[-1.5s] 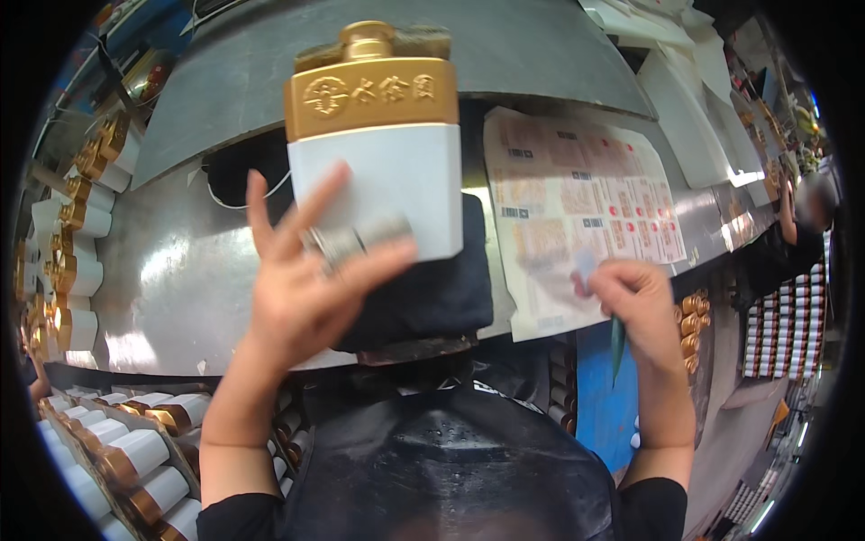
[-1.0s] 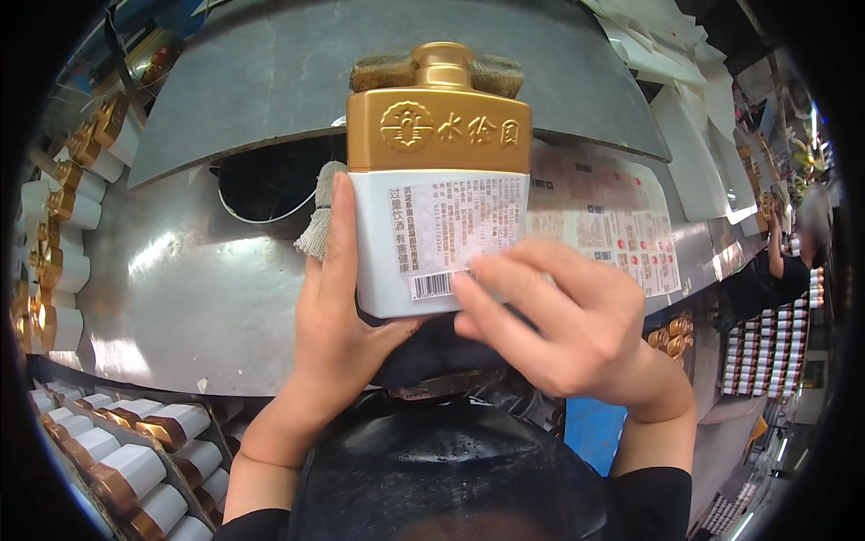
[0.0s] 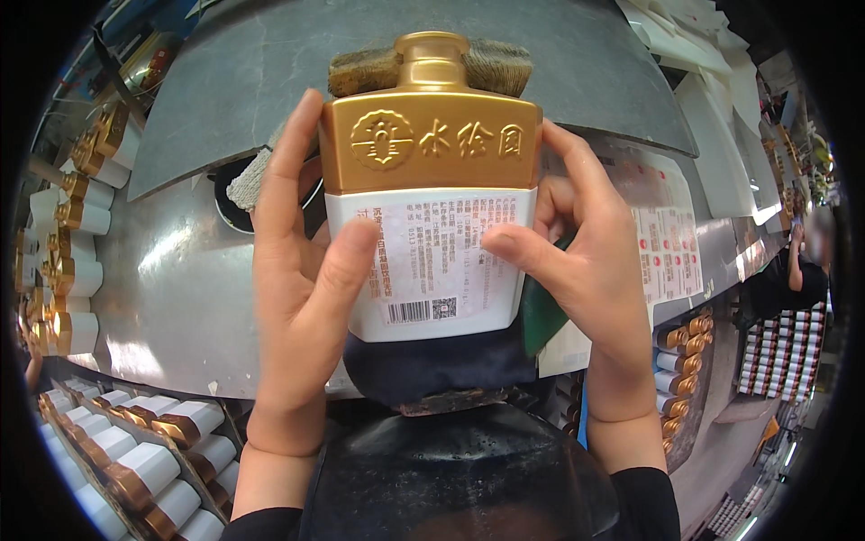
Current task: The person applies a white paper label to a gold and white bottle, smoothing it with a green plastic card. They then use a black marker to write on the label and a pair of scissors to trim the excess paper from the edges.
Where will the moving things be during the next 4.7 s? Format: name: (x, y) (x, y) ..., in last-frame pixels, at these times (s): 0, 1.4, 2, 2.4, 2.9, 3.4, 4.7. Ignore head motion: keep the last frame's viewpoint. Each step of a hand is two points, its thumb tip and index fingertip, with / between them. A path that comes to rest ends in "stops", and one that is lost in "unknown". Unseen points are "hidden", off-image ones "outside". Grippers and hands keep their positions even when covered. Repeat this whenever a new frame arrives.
white label with barcode: (435, 257) (449, 246) (452, 253) stops
green plastic card: (543, 311) (553, 337) (556, 322) (555, 318) (558, 330) (567, 329) (617, 268)
left hand: (390, 219)/(308, 107) (410, 280)/(325, 150) (397, 244)/(326, 146) (394, 243)/(326, 146) (425, 310)/(322, 152) (411, 291)/(324, 149) (423, 312)/(328, 157)
right hand: (483, 239)/(528, 134) (495, 275)/(523, 171) (501, 238)/(526, 173) (502, 237)/(525, 173) (503, 262)/(528, 171) (508, 261)/(530, 172) (603, 169)/(552, 145)

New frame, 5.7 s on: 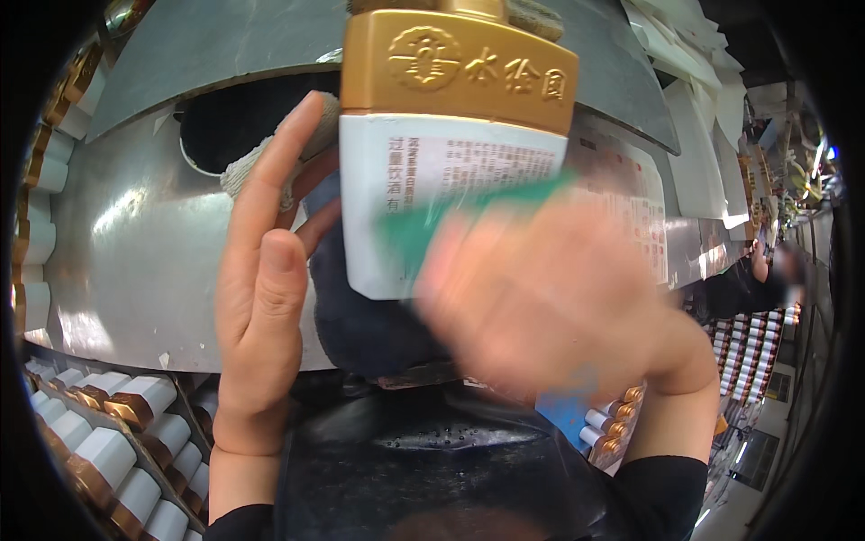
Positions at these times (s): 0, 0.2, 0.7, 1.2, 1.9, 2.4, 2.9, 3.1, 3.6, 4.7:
gold and white bottle: (453, 146) (434, 151) (462, 143) (462, 143) (475, 151) (408, 142) (307, 164) (319, 164) (471, 152) (453, 154)
white label with red logo: hidden hidden hidden hidden hidden hidden hidden (640, 223) (669, 225) (465, 210)
green plastic card: (453, 223) (569, 80) (495, 293) (428, 428) (575, 331) (584, 313) (649, 246) (653, 233) (674, 267) (554, 294)
left hand: (273, 240)/(304, 115) (260, 251)/(281, 130) (263, 196)/(301, 111) (243, 235)/(271, 140) (415, 269)/(437, 120) (364, 275)/(253, 136) (155, 159)/(145, 100) (161, 160)/(154, 101) (381, 211)/(421, 117) (432, 174)/(332, 45)
right hand: (477, 311)/(466, 284) (555, 179)/(543, 146) (485, 275)/(450, 259) (478, 414)/(458, 405) (556, 259)/(560, 167) (570, 248)/(564, 212) (646, 213)/(659, 208) (642, 205)/(651, 204) (681, 225)/(686, 225) (506, 208)/(555, 103)

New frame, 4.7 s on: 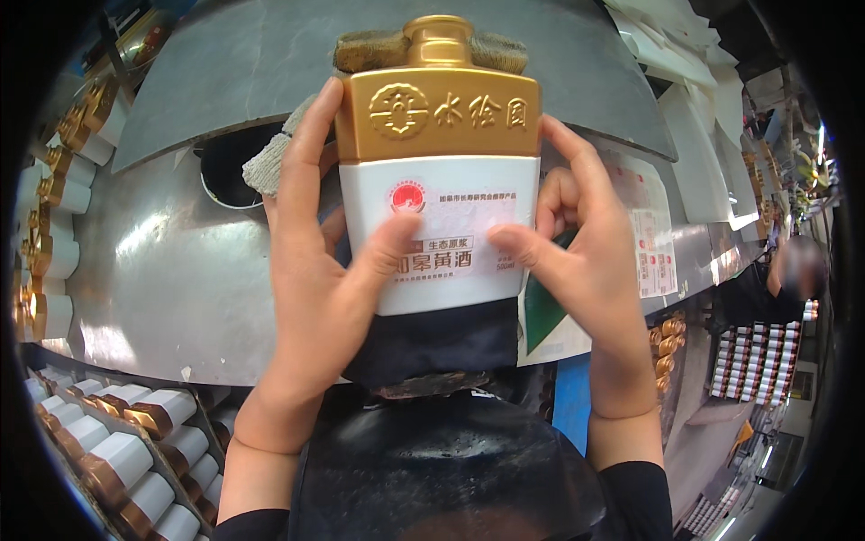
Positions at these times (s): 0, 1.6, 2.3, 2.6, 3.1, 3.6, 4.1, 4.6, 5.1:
white label with red logo: (451, 233) (457, 231) (462, 229) (476, 217) (464, 220) (451, 232) (450, 230) (459, 235) (452, 231)
green plastic card: (543, 308) (525, 322) (523, 320) (530, 326) (548, 316) (540, 315) (547, 319) (537, 315) (525, 326)
left hand: (413, 202)/(329, 93) (395, 240)/(420, 184) (407, 250)/(439, 196) (429, 247)/(499, 219) (427, 268)/(468, 199) (430, 257)/(339, 121) (421, 253)/(339, 120) (409, 253)/(326, 128) (409, 253)/(327, 131)
right hand: (493, 229)/(538, 127) (534, 299)/(549, 294) (531, 298)/(549, 294) (541, 309)/(556, 301) (577, 296)/(581, 285) (491, 256)/(545, 246) (494, 258)/(544, 245) (551, 302)/(561, 281) (523, 306)/(535, 296)

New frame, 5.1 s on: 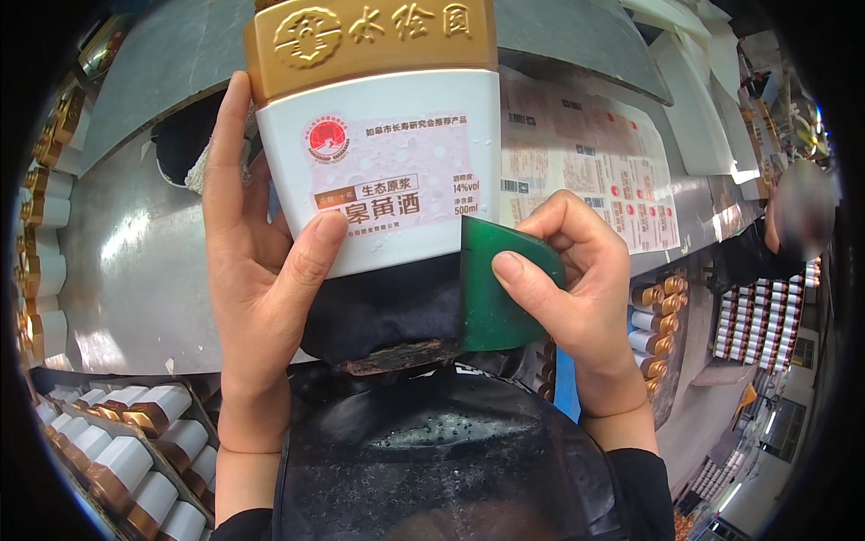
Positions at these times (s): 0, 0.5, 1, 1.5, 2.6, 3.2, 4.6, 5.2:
gold and white bottle: (378, 119) (379, 118) (363, 114) (358, 108) (358, 108) (321, 156) (377, 107) (371, 113)
white label with red logo: (392, 174) (393, 174) (396, 173) (394, 202) stops
small label strip: hidden hidden hidden hidden hidden hidden (584, 43) outside
green plastic card: (503, 287) (504, 284) (597, 163) (326, 229) (425, 370) (667, 205) (659, 134) (528, 51)
left hand: (342, 207)/(250, 88) (343, 208)/(253, 86) (359, 222)/(261, 88) (243, 212)/(238, 116) (188, 192)/(210, 135) (162, 194)/(176, 164) (226, 27)/outside (354, 2)/outside
right hand: (498, 263)/(513, 251) (497, 257)/(515, 250) (606, 130)/(586, 94) (397, 259)/(343, 261) (488, 323)/(477, 303) (662, 163)/(656, 153) (608, 47)/(604, 55) outside

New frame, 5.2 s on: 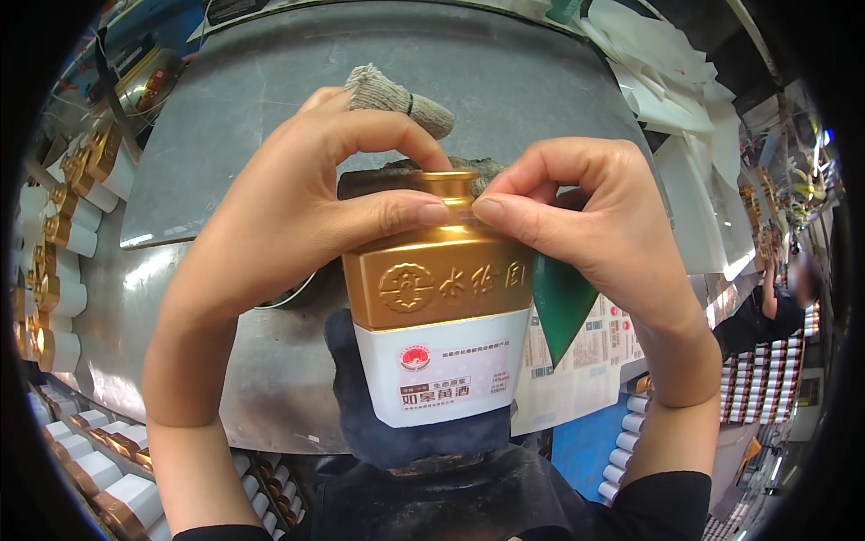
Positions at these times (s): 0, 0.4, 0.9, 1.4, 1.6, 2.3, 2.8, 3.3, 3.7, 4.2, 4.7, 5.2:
gold and white bottle: (441, 319) (440, 320) (440, 317) (445, 316) (444, 317) (455, 310) (461, 316) (453, 316) (457, 380) (636, 437) (624, 405) hidden
small label strip: (459, 212) (451, 212) (446, 210) (441, 214) (438, 215) (455, 202) (455, 202) hidden hidden hidden hidden hidden
green plastic card: (562, 291) (567, 284) (586, 250) (569, 225) (567, 228) (647, 318) (663, 328) (545, 206) (500, 236) (658, 479) (657, 423) (653, 385)
left hand: (435, 218)/(410, 175) (432, 221)/(414, 178) (425, 227)/(409, 178) (425, 231)/(410, 178) (422, 230)/(408, 180) (395, 282)/(411, 218) (375, 269)/(390, 212) (476, 257)/(479, 199) (199, 267)/(265, 169) (282, 255)/(340, 145) (163, 267)/(184, 228) (199, 273)/(245, 227)
right hand: (488, 212)/(493, 213) (482, 209)/(500, 210) (504, 187)/(517, 163) (474, 208)/(481, 162) (471, 208)/(477, 167) (607, 269)/(603, 251) (635, 265)/(624, 257) (461, 157)/(443, 152) (404, 302)/(392, 223) (668, 441)/(660, 443) (641, 397)/(636, 408) (668, 355)/(666, 354)

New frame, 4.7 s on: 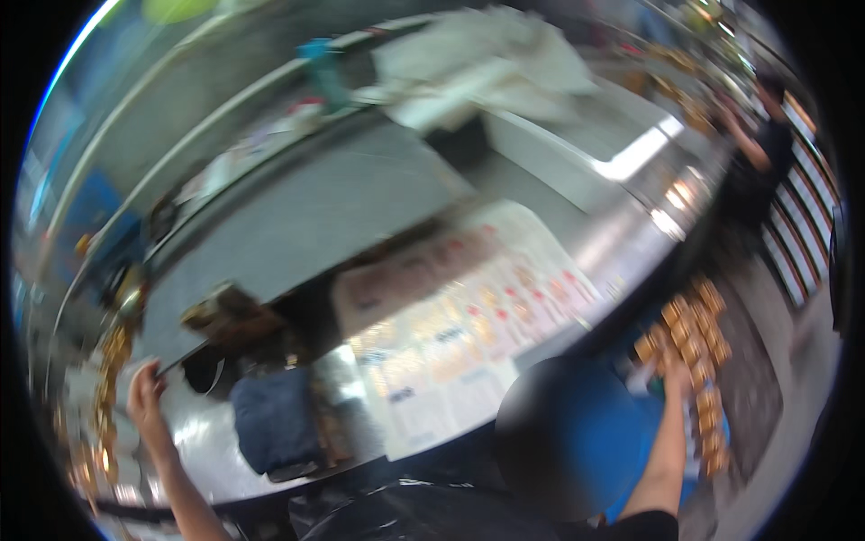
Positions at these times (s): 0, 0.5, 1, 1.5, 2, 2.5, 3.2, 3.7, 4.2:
green plastic card: (643, 384) (644, 340) (618, 268) (635, 307) (600, 297) (216, 302) (174, 259) (192, 253) (184, 247)
black box: (161, 227) (161, 227) (161, 227) (166, 225) (169, 233) (187, 317) (182, 337) stops
pink smartphone: hidden hidden (126, 245) (154, 215) (159, 216) (167, 293) (184, 248) (209, 226) (185, 228)
left hand: (146, 375)/(155, 361) (156, 372)/(175, 355) (134, 375)/(132, 365) (166, 239)/(158, 223) (164, 238)/(157, 236) (172, 337)/(165, 328) (161, 346)/(165, 327) (200, 326)/(195, 317) (132, 293)/(138, 285)
right hand: (666, 353)/(672, 367) (637, 298)/(637, 299) (595, 211)/(587, 235) (614, 212)/(595, 253) (577, 219)/(566, 254) (222, 298)/(210, 244) (160, 221)/(183, 225) (179, 189)/(203, 195) (170, 195)/(195, 206)

